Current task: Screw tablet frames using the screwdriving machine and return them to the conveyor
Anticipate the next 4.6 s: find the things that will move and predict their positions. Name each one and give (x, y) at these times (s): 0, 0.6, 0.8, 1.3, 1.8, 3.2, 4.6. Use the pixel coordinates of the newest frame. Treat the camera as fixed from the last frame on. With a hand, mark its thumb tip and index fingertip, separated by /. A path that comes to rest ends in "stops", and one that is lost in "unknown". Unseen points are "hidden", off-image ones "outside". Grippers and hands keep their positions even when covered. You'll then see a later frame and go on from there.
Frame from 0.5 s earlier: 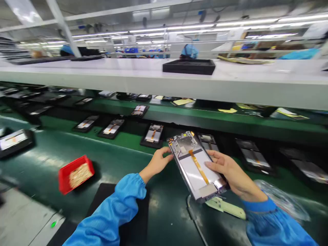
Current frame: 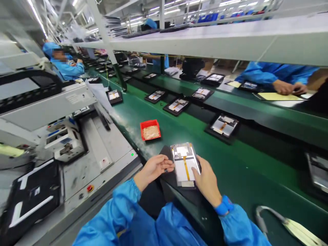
open tablet frame with orange ribbon: (185, 164) (181, 162) (181, 162) (181, 162) (181, 162) (181, 162) (65, 196)
open tablet frame with orange ribbon: hidden (72, 115) (72, 115) (72, 115) (72, 115) (72, 115) (73, 147)
small black strip: hidden (174, 168) (173, 169) (171, 172) (171, 172) (190, 183) hidden
left hand: (165, 157)/(167, 158) (165, 163)/(166, 163) (168, 171)/(172, 173) (168, 171)/(173, 174) (168, 171)/(172, 173) (180, 197)/(187, 189) (62, 216)/(70, 224)
right hand: (193, 167)/(194, 158) (174, 166)/(176, 169) (173, 169)/(174, 170) (173, 172)/(172, 174) (173, 171)/(172, 173) (194, 191)/(188, 188) (92, 148)/(90, 144)

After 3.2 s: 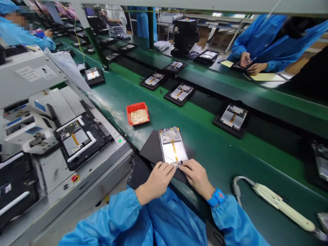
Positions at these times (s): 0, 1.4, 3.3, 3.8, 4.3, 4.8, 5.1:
open tablet frame with orange ribbon: (173, 146) outside outside stops
open tablet frame with orange ribbon: (74, 137) (58, 135) (165, 153) (168, 156) (198, 151) (231, 145) (263, 140)
open tablet frame with orange ribbon: (233, 117) (233, 117) (233, 117) (233, 117) (279, 134) (293, 131) outside
left hand: (170, 177)/(177, 169) (40, 210)/(54, 215) (132, 150)/(135, 144) (162, 168)/(157, 157) unknown
right hand: (183, 170)/(178, 168) (71, 136)/(68, 132) (180, 145)/(176, 133) (238, 131)/(240, 129) (285, 134)/(288, 136) (309, 126)/(302, 128) outside

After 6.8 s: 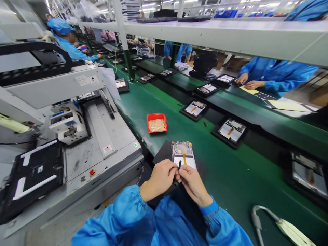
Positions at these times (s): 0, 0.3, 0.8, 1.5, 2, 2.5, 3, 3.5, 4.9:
open tablet frame with orange ribbon: (86, 96) (86, 96) (86, 96) (86, 96) (86, 96) (86, 96) (86, 96) (86, 96) (125, 106)
open tablet frame with orange ribbon: (183, 159) (183, 159) (183, 159) (183, 159) (183, 159) (183, 159) (186, 161) (133, 159) (93, 95)
small black strip: (179, 166) (177, 167) (175, 167) (196, 174) (191, 180) (193, 182) hidden hidden hidden
left hand: (175, 168)/(179, 171) (173, 169)/(177, 172) (172, 168)/(175, 172) (157, 123)/(156, 124) (164, 162)/(170, 164) (180, 194)/(186, 185) (172, 176)/(172, 170) (133, 173)/(131, 182) (90, 141)/(92, 140)
right hand: (178, 170)/(179, 173) (176, 169)/(176, 173) (175, 169)/(175, 174) (200, 177)/(199, 177) (195, 186)/(188, 186) (198, 192)/(189, 185) (205, 187)/(197, 177) (167, 149)/(163, 147) (140, 100)/(141, 91)

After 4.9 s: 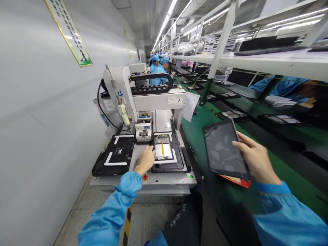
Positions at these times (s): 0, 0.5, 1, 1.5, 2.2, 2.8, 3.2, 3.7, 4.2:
open tablet frame with orange ribbon: (225, 150) outside outside outside hidden hidden hidden hidden hidden
left hand: (156, 153)/(157, 153) (187, 194)/(194, 187) outside unknown
right hand: (233, 142)/(234, 132) outside outside unknown

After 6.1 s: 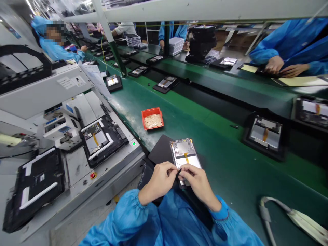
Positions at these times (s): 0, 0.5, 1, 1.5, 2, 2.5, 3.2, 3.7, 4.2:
open tablet frame with orange ribbon: (186, 159) (186, 159) (186, 159) (186, 159) (186, 159) (186, 159) (186, 159) (191, 161) (91, 162)
small black strip: (179, 171) (180, 169) (183, 167) (201, 174) (196, 183) (195, 184) hidden hidden hidden
left hand: (175, 170)/(180, 174) (176, 168)/(179, 172) (169, 159)/(173, 162) (153, 117)/(151, 120) (165, 163)/(167, 166) (182, 194)/(191, 188) (178, 188)/(182, 180) (185, 171)/(181, 175) (93, 176)/(99, 183)
right hand: (180, 171)/(180, 174) (180, 168)/(180, 170) (184, 166)/(183, 167) (204, 179)/(199, 175) (201, 194)/(192, 189) (199, 195)/(191, 190) (212, 188)/(204, 175) (208, 182)/(207, 173) (123, 140)/(126, 137)

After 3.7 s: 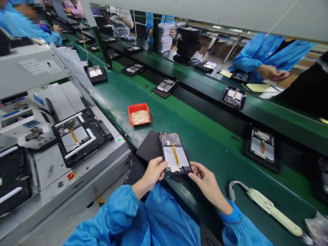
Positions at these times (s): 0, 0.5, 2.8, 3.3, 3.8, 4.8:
open tablet frame with orange ribbon: (73, 134) (73, 134) (163, 151) (191, 156) (223, 162) outside
open tablet frame with orange ribbon: (174, 153) (84, 156) (47, 88) stops
open tablet frame with orange ribbon: (262, 146) (262, 146) (262, 146) (303, 161) (320, 167) (204, 157)
left hand: (169, 162)/(165, 167) (70, 175)/(77, 181) (153, 158)/(158, 154) unknown
right hand: (188, 171)/(188, 163) (107, 135)/(110, 132) (172, 150)/(169, 137) unknown

